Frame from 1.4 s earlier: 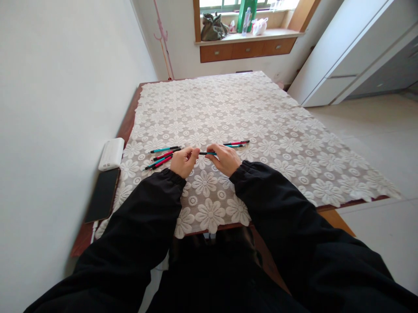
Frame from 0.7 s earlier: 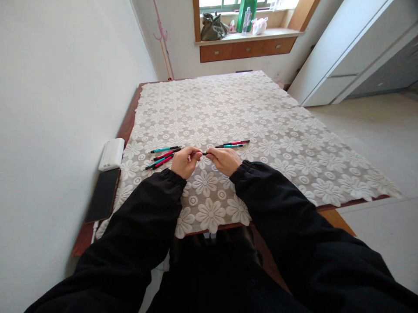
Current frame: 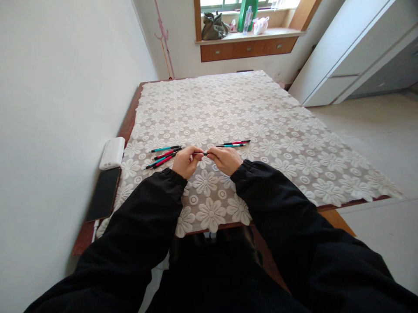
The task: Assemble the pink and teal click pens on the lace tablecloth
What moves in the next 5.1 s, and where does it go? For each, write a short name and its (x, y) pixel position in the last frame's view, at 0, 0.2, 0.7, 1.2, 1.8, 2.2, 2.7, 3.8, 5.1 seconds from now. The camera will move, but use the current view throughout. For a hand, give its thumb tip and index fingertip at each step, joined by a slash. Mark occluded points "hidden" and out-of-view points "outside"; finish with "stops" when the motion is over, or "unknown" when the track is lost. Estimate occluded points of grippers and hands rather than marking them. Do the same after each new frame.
teal click pen: (206, 154) (207, 153) (209, 154) (211, 151) (208, 148) (221, 136) (222, 138) (230, 144) (232, 143)
pink click pen: (166, 160) (166, 160) (166, 160) (166, 160) (166, 160) (166, 160) (166, 160) (166, 160) (174, 151)
left hand: (202, 154)/(203, 154) (203, 153)/(202, 154) (203, 153)/(200, 160) (201, 151)/(199, 151) (198, 148)/(196, 139) (198, 156)/(197, 146) (185, 157)/(191, 143) (183, 158)/(189, 144) (178, 151)/(173, 146)
right hand: (207, 155)/(206, 157) (206, 155)/(206, 157) (205, 157)/(205, 157) (212, 143)/(210, 144) (210, 151)/(206, 146) (218, 148)/(214, 139) (228, 142)/(218, 138) (222, 148)/(221, 134) (219, 150)/(217, 140)

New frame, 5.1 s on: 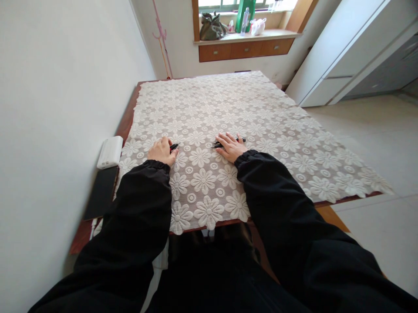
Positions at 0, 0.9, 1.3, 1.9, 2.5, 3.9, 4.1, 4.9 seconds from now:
pink click pen: (172, 148) (168, 143) (169, 146) (177, 144) (198, 146) (205, 157) stops
black pen grip section: hidden hidden hidden (178, 133) (186, 142) (197, 157) stops
left hand: (176, 150)/(171, 145) (171, 146)/(170, 145) (174, 148)/(170, 150) (177, 137)/(175, 140) (195, 146)/(188, 143) (200, 159)/(199, 156) (201, 159)/(201, 157) (198, 159)/(196, 164)
right hand: (217, 149)/(215, 139) (217, 149)/(215, 138) (217, 149)/(214, 135) (213, 144)/(209, 135) (207, 155)/(204, 150) (207, 156)/(210, 159) (207, 157)/(211, 161) (205, 161)/(211, 161)

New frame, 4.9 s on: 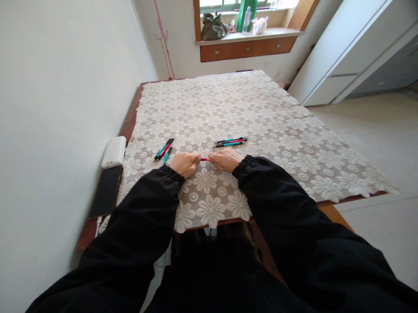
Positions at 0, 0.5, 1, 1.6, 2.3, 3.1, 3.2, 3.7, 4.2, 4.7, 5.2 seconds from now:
black pen grip section: (199, 159) (200, 157) (200, 158) (199, 158) (198, 159) (199, 161) (200, 160) (198, 158) (195, 159) (189, 156) (194, 158)
left hand: (199, 158)/(197, 164) (200, 155)/(199, 162) (202, 156)/(200, 162) (203, 157)/(202, 160) (205, 161)/(203, 160) (202, 157)/(199, 164) (204, 158)/(201, 162) (203, 158)/(204, 159) (200, 158)/(205, 157) (193, 155)/(195, 156) (200, 157)/(203, 157)
right hand: (207, 161)/(213, 161) (206, 158)/(210, 158) (207, 157)/(209, 158) (206, 159)/(207, 159) (206, 161)/(205, 161) (207, 160)/(205, 160) (207, 159)/(205, 159) (208, 159)/(206, 158) (210, 156)/(206, 157) (212, 156)/(208, 157) (210, 157)/(202, 156)

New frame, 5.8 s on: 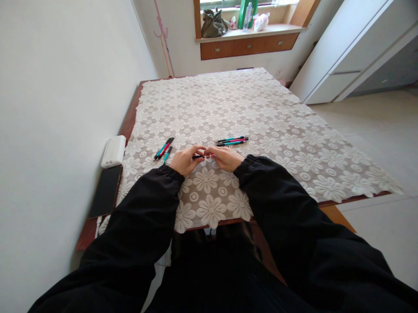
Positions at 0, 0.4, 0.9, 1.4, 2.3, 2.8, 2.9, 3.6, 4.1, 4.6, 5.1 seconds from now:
left hand: (203, 159)/(205, 149) (200, 156)/(202, 146) (197, 154)/(199, 152) (197, 156)/(201, 157) (199, 159)/(203, 159) stops

